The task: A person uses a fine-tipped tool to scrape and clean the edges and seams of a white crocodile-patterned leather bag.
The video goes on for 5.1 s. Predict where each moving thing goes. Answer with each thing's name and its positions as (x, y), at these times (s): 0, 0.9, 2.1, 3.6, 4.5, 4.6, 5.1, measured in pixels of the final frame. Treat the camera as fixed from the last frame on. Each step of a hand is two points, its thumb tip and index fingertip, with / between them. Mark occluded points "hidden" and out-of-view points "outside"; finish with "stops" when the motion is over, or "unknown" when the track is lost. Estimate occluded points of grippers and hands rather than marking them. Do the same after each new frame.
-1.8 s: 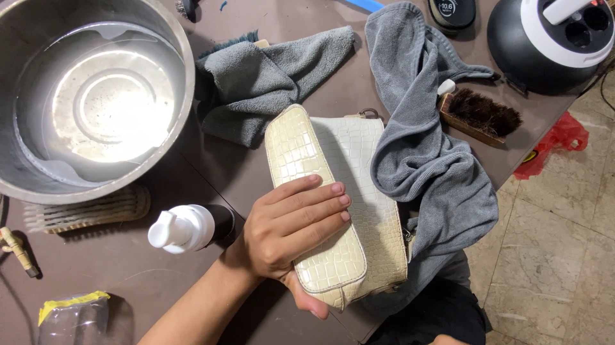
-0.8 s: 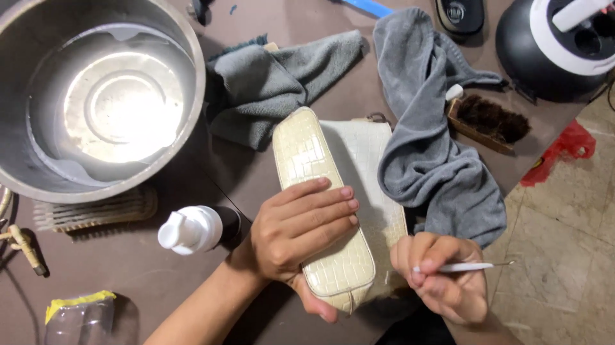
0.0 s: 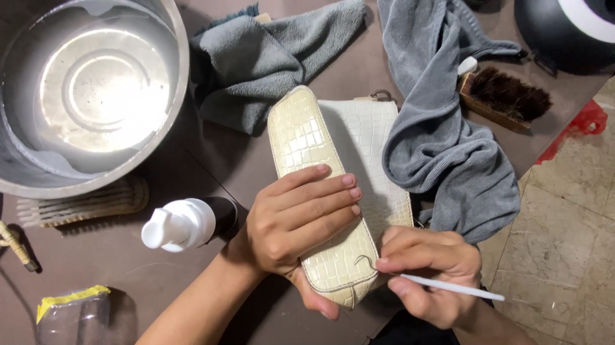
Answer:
white-handled metal pick tool: (440, 285) (449, 296) (455, 299) (449, 301) stops
right hand: (394, 281)/(381, 270) (401, 287)/(396, 285) (402, 285)/(397, 287) (400, 289)/(398, 293) stops

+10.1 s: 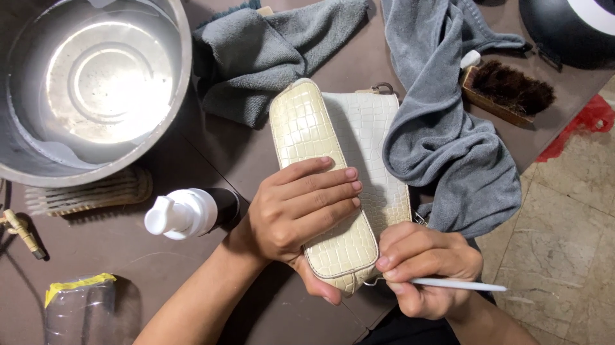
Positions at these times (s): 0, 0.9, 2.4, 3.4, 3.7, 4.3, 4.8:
white-handled metal pick tool: (446, 283) (438, 314) (438, 319) (443, 317) (444, 314) (451, 281) (448, 286)
left hand: (347, 301)/(356, 203) (350, 295)/(360, 198) (356, 278)/(361, 196) (358, 269)/(362, 196) (359, 270)/(362, 198) (344, 305)/(359, 198) (347, 304)/(359, 201)
right hand: (392, 280)/(394, 280) (390, 284)/(400, 279) (388, 285)/(394, 277) (390, 284)/(396, 277) (392, 282)/(397, 277) (397, 271)/(396, 268) (392, 277)/(390, 277)

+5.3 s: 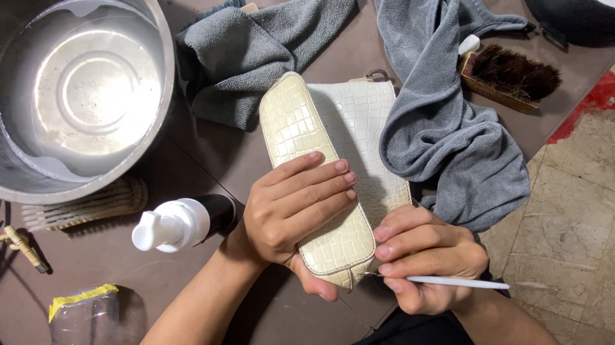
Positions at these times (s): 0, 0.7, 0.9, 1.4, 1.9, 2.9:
white-handled metal pick tool: (446, 281) (444, 281) (444, 280) (444, 288) (445, 289) (441, 295)

